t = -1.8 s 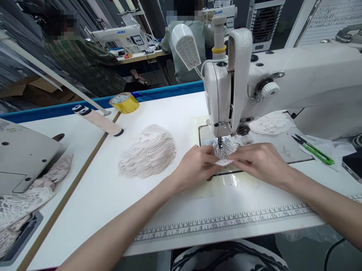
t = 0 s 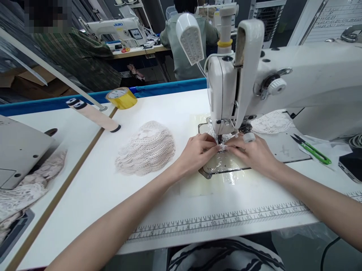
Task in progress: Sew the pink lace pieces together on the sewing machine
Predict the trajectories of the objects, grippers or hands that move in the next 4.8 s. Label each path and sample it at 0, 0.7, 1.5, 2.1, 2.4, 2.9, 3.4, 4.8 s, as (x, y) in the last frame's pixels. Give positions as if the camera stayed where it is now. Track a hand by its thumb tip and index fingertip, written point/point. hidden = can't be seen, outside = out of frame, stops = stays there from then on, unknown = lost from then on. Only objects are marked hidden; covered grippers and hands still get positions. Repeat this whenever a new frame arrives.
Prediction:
pale pink lace piece: (223, 148) (218, 144) (217, 142) (217, 140) (217, 139) (217, 138) (217, 135) (217, 158)
left hand: (220, 146)/(221, 154) (219, 161)/(226, 156) (220, 159)/(224, 151) (220, 161)/(222, 153) (220, 158)/(222, 151) (221, 157)/(221, 148) (218, 155)/(219, 145) (206, 149)/(212, 149)
right hand: (229, 147)/(225, 147) (231, 152)/(225, 154) (231, 149)/(225, 148) (229, 154)/(225, 150) (229, 152)/(225, 146) (226, 151)/(224, 142) (227, 151)/(223, 141) (227, 165)/(219, 163)

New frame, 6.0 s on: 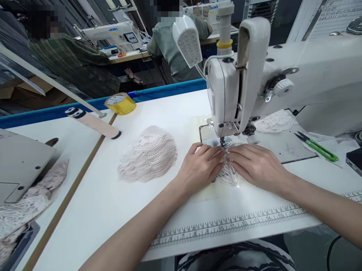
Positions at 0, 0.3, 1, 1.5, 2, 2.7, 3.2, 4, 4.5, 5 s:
pale pink lace piece: (227, 163) (229, 162) (229, 160) (229, 160) (229, 155) (228, 154) (227, 151) (224, 145) (223, 143) (220, 138)
left hand: (223, 162)/(226, 154) (228, 168)/(229, 157) (227, 168)/(227, 156) (227, 168)/(228, 155) (233, 176)/(229, 161) (223, 167)/(227, 157) (222, 166)/(227, 157) (227, 167)/(225, 156) (227, 166)/(223, 153) (226, 159)/(222, 146)
right hand: (233, 160)/(229, 157) (233, 156)/(228, 142) (232, 156)/(229, 142) (235, 157)/(229, 151) (241, 160)/(229, 160) (239, 159)/(228, 162) (238, 156)/(226, 157) (234, 158)/(229, 156) (231, 158)/(228, 155) (232, 155)/(229, 147)

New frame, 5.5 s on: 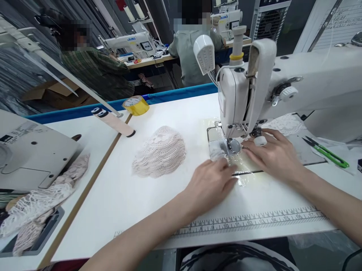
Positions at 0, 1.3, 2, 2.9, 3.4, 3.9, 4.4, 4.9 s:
pale pink lace piece: (221, 156) (225, 174) (229, 169) (231, 172) (231, 181) (227, 180) (223, 161) (224, 162)
left hand: (232, 172)/(233, 166) (239, 178)/(229, 164) (229, 166)/(230, 167) (236, 171)/(235, 169) (223, 177)/(242, 170) (228, 176)/(230, 179) (228, 170)/(235, 165) (239, 180)/(237, 165)
right hand: (246, 148)/(245, 147) (240, 174)/(233, 162) (241, 165)/(236, 164) (244, 168)/(237, 167) (246, 179)/(239, 184) (238, 173)/(235, 177) (236, 157)/(236, 162) (253, 149)/(250, 145)

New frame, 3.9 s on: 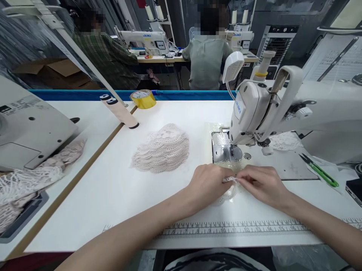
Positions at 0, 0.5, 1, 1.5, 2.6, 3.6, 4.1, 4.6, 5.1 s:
pale pink lace piece: (229, 184) (226, 165) (227, 166) (228, 165) (228, 159) stops
left hand: (230, 180)/(231, 184) (231, 174)/(237, 171) (240, 186)/(240, 171) (238, 178)/(238, 165) (240, 173)/(238, 160) (225, 170)/(223, 175) (220, 170)/(221, 177) (230, 159)/(233, 155) (231, 158)/(234, 161)
right hand: (241, 179)/(238, 182) (239, 164)/(238, 169) (256, 158)/(253, 154) (248, 169)/(240, 167) (247, 165)/(240, 159) (243, 166)/(235, 163) (243, 167)/(237, 166) (241, 157)/(236, 156) (241, 158)/(236, 157)

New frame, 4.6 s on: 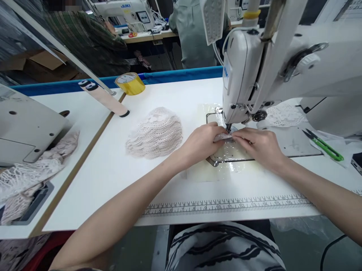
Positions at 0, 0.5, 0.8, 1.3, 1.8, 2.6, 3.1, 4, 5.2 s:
pale pink lace piece: (224, 138) (225, 140) (221, 137) (218, 136) (220, 134) (220, 130) (220, 128) (229, 149) (230, 140)
left hand: (224, 140)/(228, 136) (225, 139)/(229, 142) (226, 147)/(229, 146) (223, 149)/(229, 145) (223, 144)/(229, 141) (225, 147)/(229, 142) (227, 146)/(229, 139) (221, 139)/(222, 139) (221, 147)/(231, 144)
right hand: (236, 137)/(231, 137) (236, 138)/(232, 138) (236, 144)/(232, 146) (235, 147)/(232, 148) (233, 146)/(232, 142) (233, 143)/(232, 138) (233, 143)/(233, 134) (238, 148)/(231, 151) (237, 142)/(235, 133)

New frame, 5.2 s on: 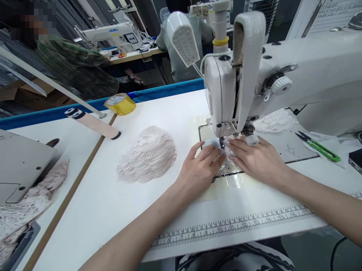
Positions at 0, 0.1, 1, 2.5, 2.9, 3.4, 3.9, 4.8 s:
pale pink lace piece: (225, 153) (224, 152) (225, 148) (225, 144) (225, 143) (226, 142) (224, 143) (215, 187)
left hand: (216, 162)/(226, 157) (216, 162)/(226, 157) (216, 161)/(225, 156) (213, 158)/(223, 153) (211, 155)/(220, 149) (209, 153)/(220, 147) (207, 152)/(218, 144) (215, 172)/(213, 174)
right hand: (232, 154)/(229, 145) (234, 154)/(229, 147) (237, 157)/(229, 160) (238, 155)/(229, 157) (238, 154)/(228, 154) (236, 154)/(226, 153) (237, 153)/(226, 148) (225, 191)/(220, 186)

